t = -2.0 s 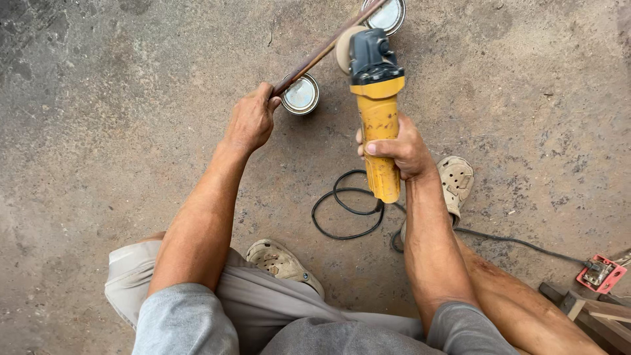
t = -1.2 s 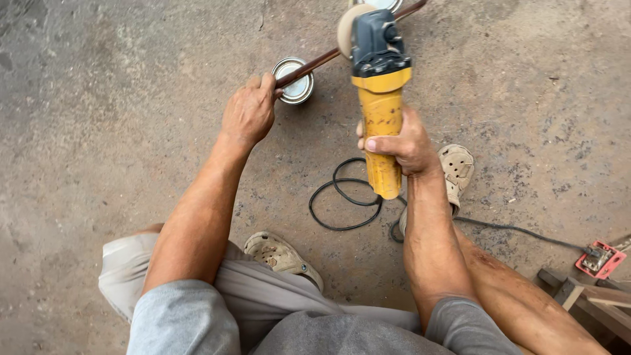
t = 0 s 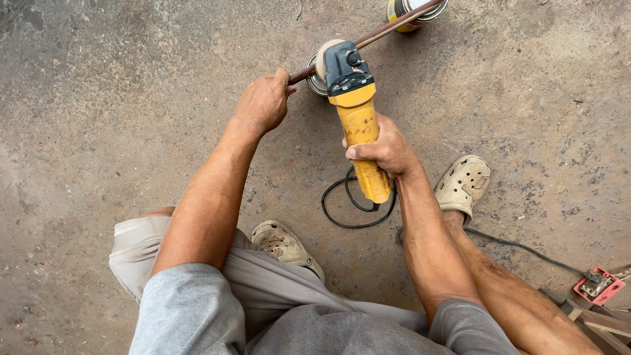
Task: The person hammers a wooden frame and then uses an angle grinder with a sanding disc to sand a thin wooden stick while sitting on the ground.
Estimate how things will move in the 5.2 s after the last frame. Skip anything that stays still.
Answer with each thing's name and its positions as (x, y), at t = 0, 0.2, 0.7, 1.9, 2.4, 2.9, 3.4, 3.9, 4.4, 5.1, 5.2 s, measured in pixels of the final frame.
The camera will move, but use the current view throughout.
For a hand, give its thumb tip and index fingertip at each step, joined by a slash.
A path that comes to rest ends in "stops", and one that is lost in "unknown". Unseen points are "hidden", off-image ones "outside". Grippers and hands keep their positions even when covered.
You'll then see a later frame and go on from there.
yellow angle grinder: (356, 113) (353, 116) (398, 93) (385, 96) (430, 77) (373, 102) (408, 91) (402, 93) (464, 79) (542, 88) (536, 90)
thin wooden stick: (361, 43) (357, 47) (349, 50) (344, 56) (352, 50) (371, 36) (352, 51) (354, 46) (358, 50) (295, 27) (276, 15)
left hand: (294, 85)/(280, 89) (295, 86)/(281, 90) (295, 85)/(281, 86) (294, 82)/(281, 84) (296, 79)/(282, 81) (297, 81)/(285, 81) (295, 82)/(283, 84) (295, 79)/(285, 80) (300, 87)/(284, 88) (294, 21)/(302, 14) (279, 29)/(287, 11)
right hand: (349, 154)/(346, 123) (349, 155)/(346, 125) (386, 129)/(384, 105) (377, 128)/(375, 104) (411, 106)/(413, 87) (366, 142)/(366, 116) (402, 121)/(399, 102) (394, 121)/(391, 100) (443, 109)/(442, 82) (518, 115)/(508, 91) (511, 115)/(501, 91)

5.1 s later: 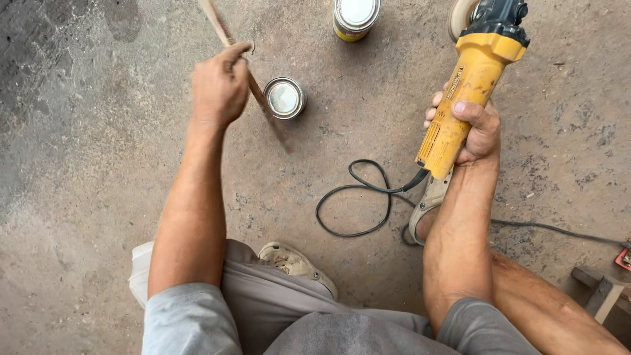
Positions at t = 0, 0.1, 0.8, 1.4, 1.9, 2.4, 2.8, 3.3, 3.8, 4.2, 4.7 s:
yellow angle grinder: (478, 74) (472, 76) (415, 81) (370, 98) (326, 119) (360, 80) (332, 103) (325, 117) (384, 92) (347, 109) (364, 85)
thin wooden stick: (241, 65) (218, 60) (291, 71) (287, 90) (278, 91) (275, 90) (277, 90) (276, 87) (278, 80) (281, 88) (282, 88)
left hand: (238, 61)/(245, 52) (224, 72)/(228, 54) (279, 101)/(277, 87) (280, 122)/(265, 79) (260, 116)/(254, 117) (255, 117)/(253, 114) (257, 116)/(255, 112) (254, 115)/(253, 112) (254, 114)/(251, 118) (260, 117)/(255, 117) (261, 116)/(254, 116)
right hand: (459, 106)/(450, 82) (452, 107)/(444, 83) (396, 122)/(394, 90) (360, 139)/(358, 113) (324, 156)/(323, 128) (348, 115)/(353, 96) (327, 138)/(330, 116) (325, 154)/(323, 129) (374, 131)/(370, 103) (338, 149)/(339, 121) (349, 119)/(355, 98)

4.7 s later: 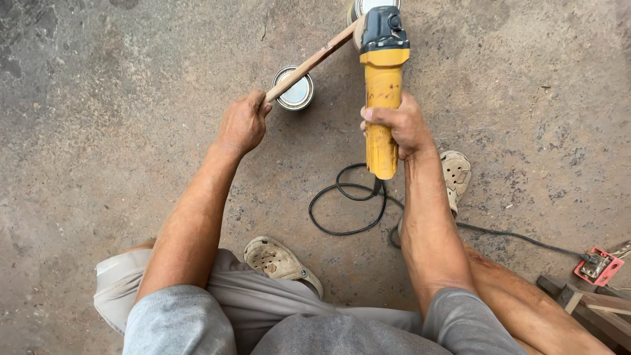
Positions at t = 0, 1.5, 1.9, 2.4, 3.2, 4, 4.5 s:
yellow angle grinder: (384, 81) (363, 98) (340, 111) (359, 109) (375, 87) (349, 110) (432, 77)
left hand: (269, 104)/(261, 103) (276, 108)/(276, 108) (272, 107)/(271, 99) (276, 107)/(274, 100) (279, 105)/(277, 105) (277, 105)/(278, 98) (275, 98)/(268, 78)
right hand: (367, 113)/(371, 94) (359, 133)/(359, 112) (339, 147)/(333, 123) (353, 142)/(349, 123) (363, 120)/(364, 100) (343, 145)/(341, 119) (416, 109)/(407, 86)

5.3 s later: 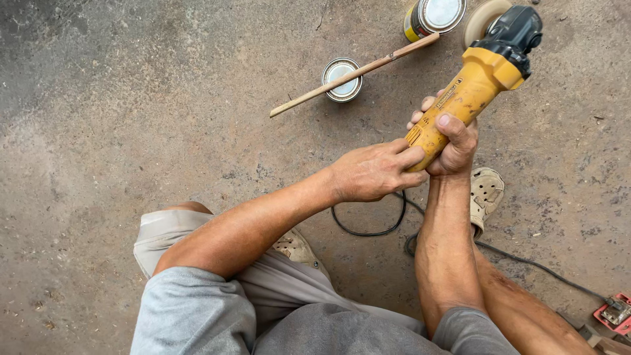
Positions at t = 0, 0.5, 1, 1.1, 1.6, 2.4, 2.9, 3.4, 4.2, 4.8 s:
yellow angle grinder: (475, 87) (535, 104) (527, 95) (528, 95) (509, 96) (465, 98) (477, 88) (428, 103) (381, 115) (444, 87)
thin wooden stick: (355, 74) (362, 74) (373, 50) (372, 50) (378, 47) (361, 59) (361, 59) (362, 63) (348, 76) (367, 63)
left hand: (399, 182)/(426, 175) (309, 96)/(321, 76) (328, 97)/(331, 87) (324, 101)/(327, 91) (318, 97)/(316, 84) (397, 181)/(430, 173) (376, 110)/(375, 67) (317, 95)/(304, 96) (306, 95)/(303, 97) (306, 95)/(302, 97)
right hand: (444, 118)/(443, 92) (500, 132)/(503, 100) (496, 127)/(494, 94) (498, 127)/(494, 95) (477, 125)/(480, 95) (439, 125)/(439, 95) (442, 117)/(444, 93) (407, 138)/(409, 110) (368, 147)/(374, 121) (427, 116)/(432, 95)

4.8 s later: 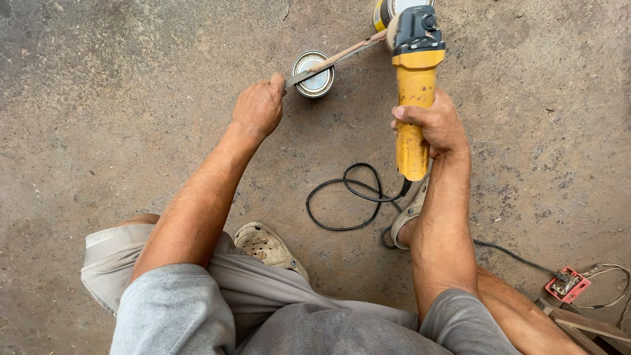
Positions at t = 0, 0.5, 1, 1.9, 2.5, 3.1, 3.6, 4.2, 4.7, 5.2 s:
yellow angle grinder: (416, 83) (383, 104) (388, 95) (420, 84) (339, 119) (419, 76) (472, 94) (476, 91) (410, 97) (347, 120)
thin wooden stick: (338, 57) (333, 63) (330, 61) (342, 60) (343, 52) (337, 61) (340, 65) (291, 79) (302, 80) (292, 82)
left hand: (276, 90)/(272, 92) (282, 92)/(273, 94) (281, 92)/(273, 95) (283, 93)/(275, 93) (284, 93)/(274, 94) (289, 92)/(273, 92) (333, 68)/(341, 61) (287, 73)/(293, 70) (278, 97)/(277, 88) (281, 96)/(285, 86)
right hand: (401, 113)/(404, 91) (369, 137)/(370, 110) (373, 126)/(377, 106) (402, 112)/(406, 92) (333, 152)/(331, 127) (397, 105)/(402, 87) (453, 120)/(450, 95) (455, 119)/(448, 93) (393, 133)/(388, 112) (337, 155)/(337, 125)

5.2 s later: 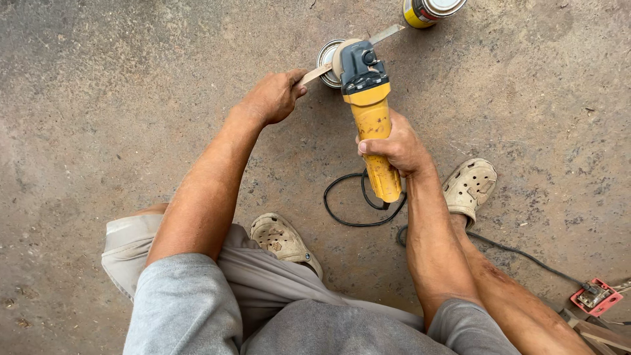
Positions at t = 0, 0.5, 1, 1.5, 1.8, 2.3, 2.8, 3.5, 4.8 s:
yellow angle grinder: (371, 113) (401, 96) (365, 118) (397, 102) (408, 97) (357, 126) (491, 82) (487, 81) (489, 57)
thin wooden stick: (315, 73) (317, 69) (314, 78) (314, 78) (316, 76) (310, 86) (364, 62) (457, 163) (377, 40)
left hand: (304, 87)/(308, 77) (306, 85)/(306, 81) (308, 89)/(310, 77) (306, 91)/(309, 79) (310, 90)/(311, 76) (305, 94)/(308, 79) (325, 101)/(321, 92) (395, 169)/(420, 137) (358, 84)/(363, 70)
right hand: (360, 149)/(361, 118) (385, 125)/(387, 109) (360, 149)/(358, 127) (384, 131)/(384, 110) (396, 127)/(394, 108) (351, 157)/(348, 128) (471, 108)/(463, 86) (462, 102)/(460, 76) (450, 93)/(509, 64)

